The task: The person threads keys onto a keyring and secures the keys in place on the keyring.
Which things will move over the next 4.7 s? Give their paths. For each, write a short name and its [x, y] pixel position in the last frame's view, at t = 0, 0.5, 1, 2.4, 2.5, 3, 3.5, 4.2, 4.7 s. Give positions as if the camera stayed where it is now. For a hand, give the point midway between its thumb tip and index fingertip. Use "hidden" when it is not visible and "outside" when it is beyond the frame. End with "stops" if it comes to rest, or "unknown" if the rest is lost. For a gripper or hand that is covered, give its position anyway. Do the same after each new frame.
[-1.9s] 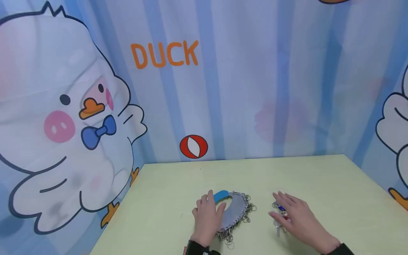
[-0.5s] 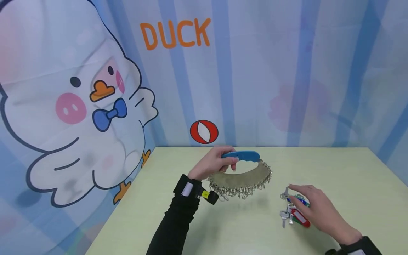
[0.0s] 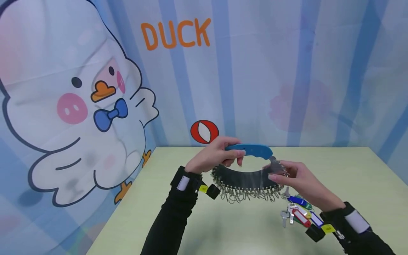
right hand: [264, 167] [263, 167] [265, 168] [264, 166] [263, 166] [258, 177] [259, 176] [264, 174] [267, 168]

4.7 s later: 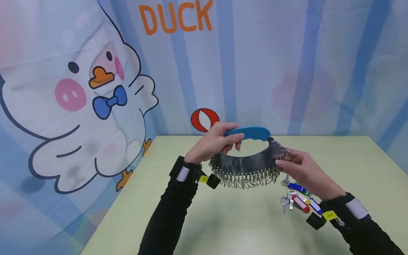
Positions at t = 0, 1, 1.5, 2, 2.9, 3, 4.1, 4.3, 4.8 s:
metal key organizer with blue handle and many rings: [247, 161] [248, 161] [249, 169] [250, 185] [253, 190] [252, 190] [241, 185] [241, 188] [245, 187]
key with red tag: [298, 203] [298, 203] [298, 203] [298, 203] [298, 203] [298, 203] [298, 201] [297, 201] [293, 194]
left hand: [239, 139] [240, 140] [246, 149] [249, 165] [249, 167] [248, 168] [229, 165] [227, 164] [238, 171]
right hand: [269, 157] [273, 160] [276, 167] [281, 175] [289, 190] [289, 191] [289, 191] [289, 190] [289, 182]

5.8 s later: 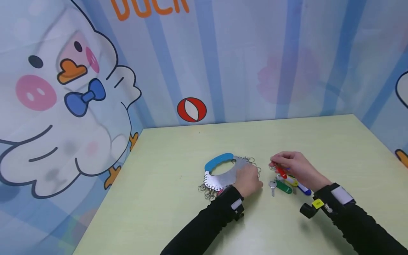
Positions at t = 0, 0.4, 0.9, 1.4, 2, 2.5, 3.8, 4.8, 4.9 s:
key with red tag: [280, 171] [272, 179] [263, 176] [262, 180] [260, 179] [253, 174] [255, 173] [255, 180] [254, 180]
left hand: [254, 179] [249, 174] [246, 168] [245, 166] [246, 164] [244, 164] stops
right hand: [266, 157] [256, 166] [249, 169] [245, 171] [245, 168] [242, 173] [245, 170] stops

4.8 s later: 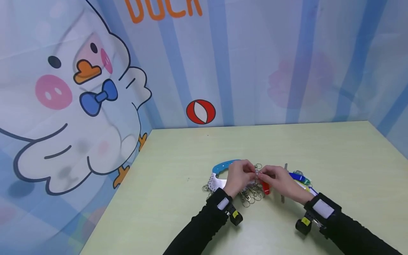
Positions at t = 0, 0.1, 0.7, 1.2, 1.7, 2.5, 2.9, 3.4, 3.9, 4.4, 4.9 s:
key with red tag: [265, 186] [264, 186] [270, 214] [258, 189] [263, 185] [270, 186] [263, 187] stops
right hand: [253, 173] [254, 172] [265, 193] [258, 180] [257, 170] [256, 173] stops

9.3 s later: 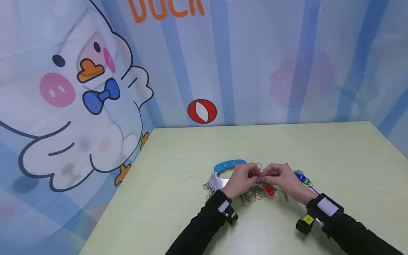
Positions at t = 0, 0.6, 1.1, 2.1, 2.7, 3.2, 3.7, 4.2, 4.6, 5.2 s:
key with red tag: [269, 189] [269, 188] [269, 188] [270, 188] [271, 187] [270, 187] [270, 187] [270, 187] [273, 188] [275, 179]
right hand: [257, 173] [257, 175] [256, 175] [256, 174] [256, 174] [256, 174] [256, 174] [256, 174] [258, 177] [264, 168]

